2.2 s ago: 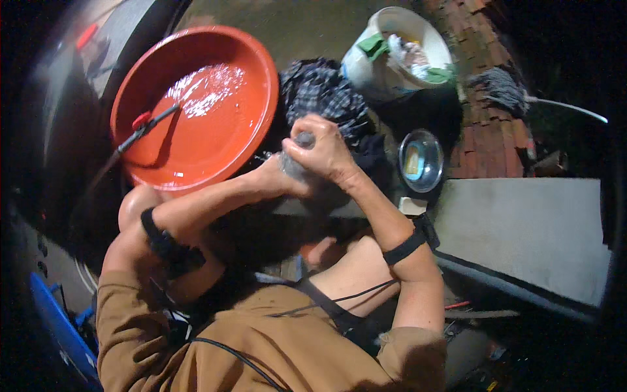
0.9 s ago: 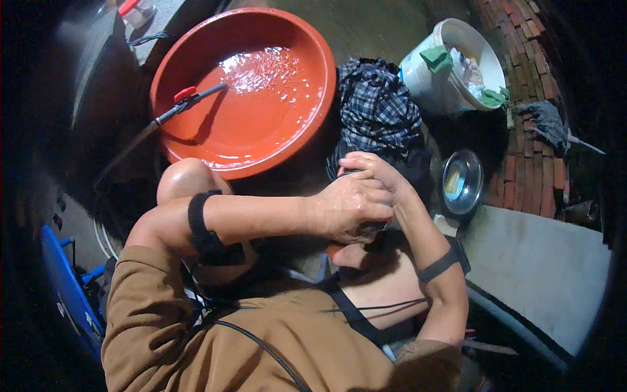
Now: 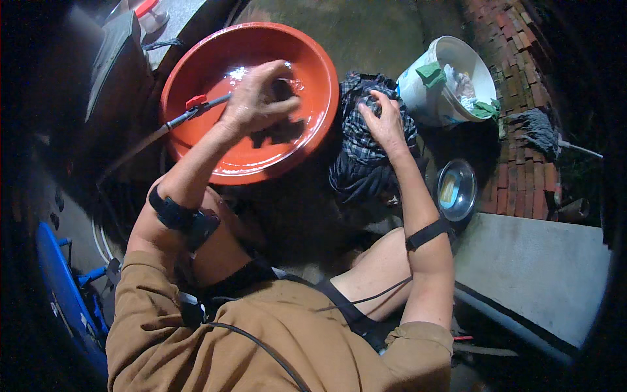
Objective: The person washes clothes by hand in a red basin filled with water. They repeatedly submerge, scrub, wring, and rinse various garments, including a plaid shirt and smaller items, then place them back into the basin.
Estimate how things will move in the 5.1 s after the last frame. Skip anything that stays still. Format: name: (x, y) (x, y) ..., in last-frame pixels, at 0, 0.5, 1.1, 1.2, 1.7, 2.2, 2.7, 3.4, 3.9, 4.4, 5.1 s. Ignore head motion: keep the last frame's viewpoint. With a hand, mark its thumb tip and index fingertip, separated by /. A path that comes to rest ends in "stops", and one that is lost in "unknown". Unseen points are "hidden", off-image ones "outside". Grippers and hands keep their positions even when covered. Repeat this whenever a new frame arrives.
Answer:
small gray cloth: (279, 91) (224, 132) stops
blue and white plaid shirt: (364, 132) (376, 119) (470, 199) (490, 205) (416, 180) (471, 200) (400, 184) (419, 162) (332, 205) (356, 182) (350, 186)
left hand: (297, 107)/(289, 83) (299, 114)/(290, 98) (386, 123)/(388, 124) (388, 115)/(393, 115) (365, 130)/(360, 133) (361, 103)/(369, 112) (337, 168)/(336, 154) (381, 120)/(394, 104) (351, 141)/(340, 140) (344, 158)/(356, 123) (324, 173)/(324, 160)
right hand: (359, 107)/(371, 91) (399, 109)/(401, 103) (487, 132)/(485, 118) (502, 139)/(501, 121) (440, 137)/(440, 115) (511, 138)/(508, 129) (435, 147)/(435, 145) (523, 108)/(527, 96) (348, 218)/(348, 196) (399, 169)/(411, 168) (401, 186)/(405, 180)

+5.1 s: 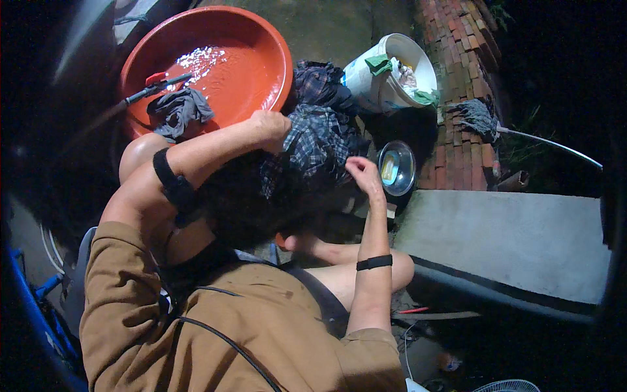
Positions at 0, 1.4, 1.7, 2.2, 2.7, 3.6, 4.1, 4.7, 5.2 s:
blue and white plaid shirt: (312, 149) (338, 152) (346, 159) (360, 143) (451, 150) (411, 128) (318, 181) (435, 136) (384, 110)
left hand: (276, 149)/(275, 138) (299, 215)/(298, 201) (324, 129)/(340, 102) (349, 78)/(347, 63) (525, 30)/(528, 17) (429, 31)/(430, 28) (399, 131)/(392, 125) (313, 171)/(323, 93) (353, 80)/(355, 72)
right hand: (346, 163)/(349, 158) (438, 137)/(438, 123) (460, 149)/(458, 123) (440, 168)/(447, 146) (574, 160)/(573, 150) (519, 131)/(525, 128) (389, 139)/(393, 99) (566, 148)/(581, 128) (496, 196)/(483, 174)

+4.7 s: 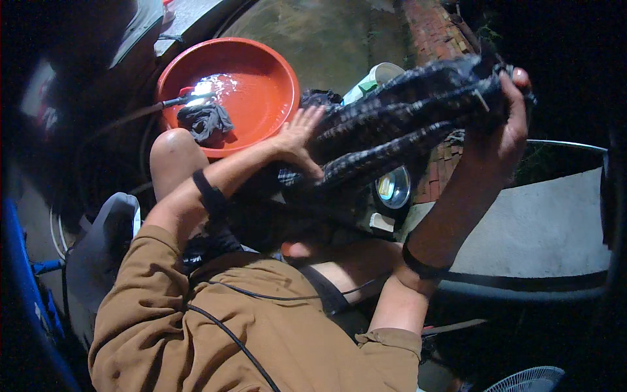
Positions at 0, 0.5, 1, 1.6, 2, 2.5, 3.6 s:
blue and white plaid shirt: (402, 122) (368, 116) (349, 142) (352, 145) (335, 160) (339, 143) (308, 146)
left hand: (315, 173)/(323, 110) (345, 96)/(347, 91) (356, 140)/(365, 128) (304, 154)/(319, 185) (304, 154)/(309, 145) (311, 157)/(307, 128) (272, 114)/(303, 131)
right hand: (480, 84)/(489, 66) (472, 176)/(461, 164) (360, 155)/(345, 140) (399, 117)/(416, 111) (364, 137)/(376, 138) (369, 114)/(382, 123) (322, 168)/(336, 159)

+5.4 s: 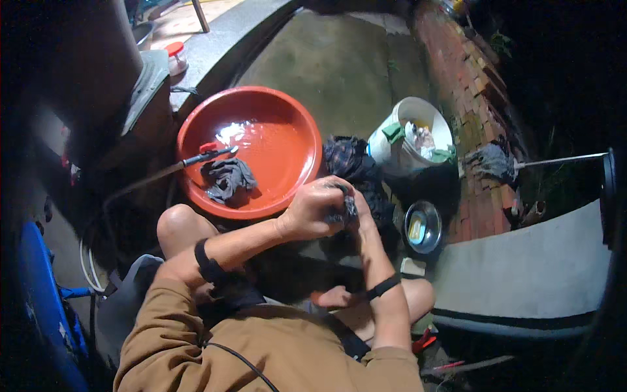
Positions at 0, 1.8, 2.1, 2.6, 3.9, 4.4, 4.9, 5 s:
blue and white plaid shirt: (345, 208) (230, 158) (231, 164) stops
dark drawstring pants: (377, 206) (369, 178) (374, 166) (337, 220) (336, 266) (344, 247) (361, 228) (350, 243)
left hand: (340, 220)/(340, 208) (271, 184)/(274, 167) (317, 167)/(322, 144) (304, 202)/(318, 195) (300, 289)/(295, 272) (289, 202)/(281, 198) (312, 174)/(312, 164) (328, 204)/(329, 200)
right hand: (344, 180)/(333, 181) (403, 174)/(415, 165) (401, 172)/(426, 137) (347, 239)/(360, 211) (358, 222)/(352, 215) (412, 225)/(411, 222) (416, 213)/(421, 196) (387, 219)/(395, 197)

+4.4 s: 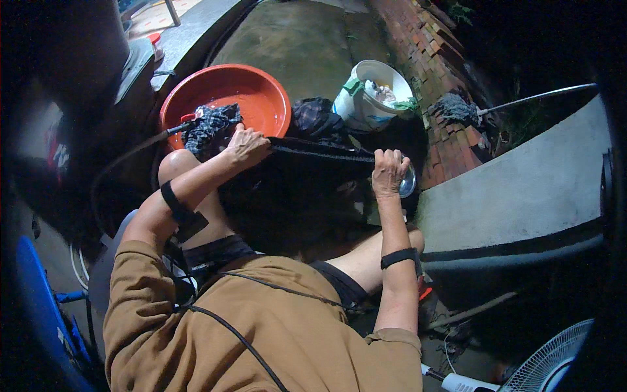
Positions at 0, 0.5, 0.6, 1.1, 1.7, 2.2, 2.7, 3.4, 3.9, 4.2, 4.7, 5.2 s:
dark drawstring pants: (318, 171) (329, 138) (325, 163) (327, 170) (424, 57) (383, 150) (338, 164) (322, 175) (328, 119) (322, 130) (342, 131) (341, 155)
left hand: (266, 150)/(258, 148) (282, 112)/(282, 105) (300, 142)/(301, 141) (348, 128)/(349, 120) (310, 133)/(333, 171) (321, 107)/(331, 112) (320, 170)/(320, 167) (305, 187)/(320, 168) (321, 72)/(327, 80) (300, 79)/(318, 97) (266, 138)/(282, 167) (308, 119)/(311, 134)
right hand: (381, 158)/(379, 154) (381, 141)/(384, 128) (356, 152)/(360, 134) (333, 151)/(345, 134) unknown

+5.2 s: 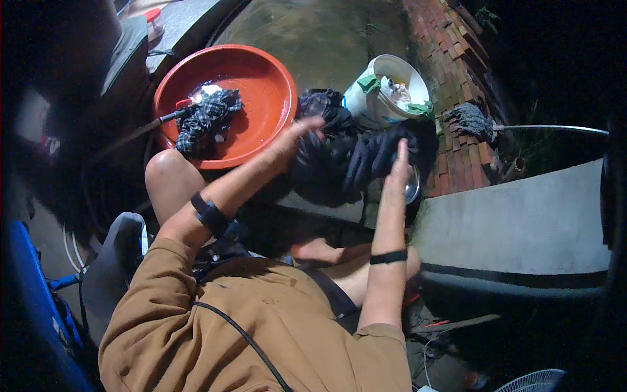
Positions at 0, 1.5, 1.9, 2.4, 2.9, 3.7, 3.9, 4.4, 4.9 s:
dark drawstring pants: (348, 162) (342, 140) (326, 138) (344, 139) (311, 177) (254, 93) (231, 94) (245, 88) (245, 88)
bunch of small pale garments: (339, 168) (339, 168) (339, 168) (339, 168) (339, 168) (339, 168) (339, 168) (318, 163) (320, 149)
left hand: (316, 121)/(317, 139) (321, 127)/(326, 124) (310, 144)/(328, 173) (327, 129)/(325, 114) (310, 238)/(311, 235) (220, 54)/(227, 55) (201, 50)/(211, 48) (277, 107)/(275, 101) (307, 138)/(306, 143)
right hand: (406, 137)/(400, 147) (345, 125)/(365, 123) (323, 125)/(352, 110) (376, 137)/(371, 127) (305, 147)/(310, 145) (293, 111)/(299, 100) (276, 144)/(283, 128) (329, 165)/(337, 159) (335, 147)/(338, 141)

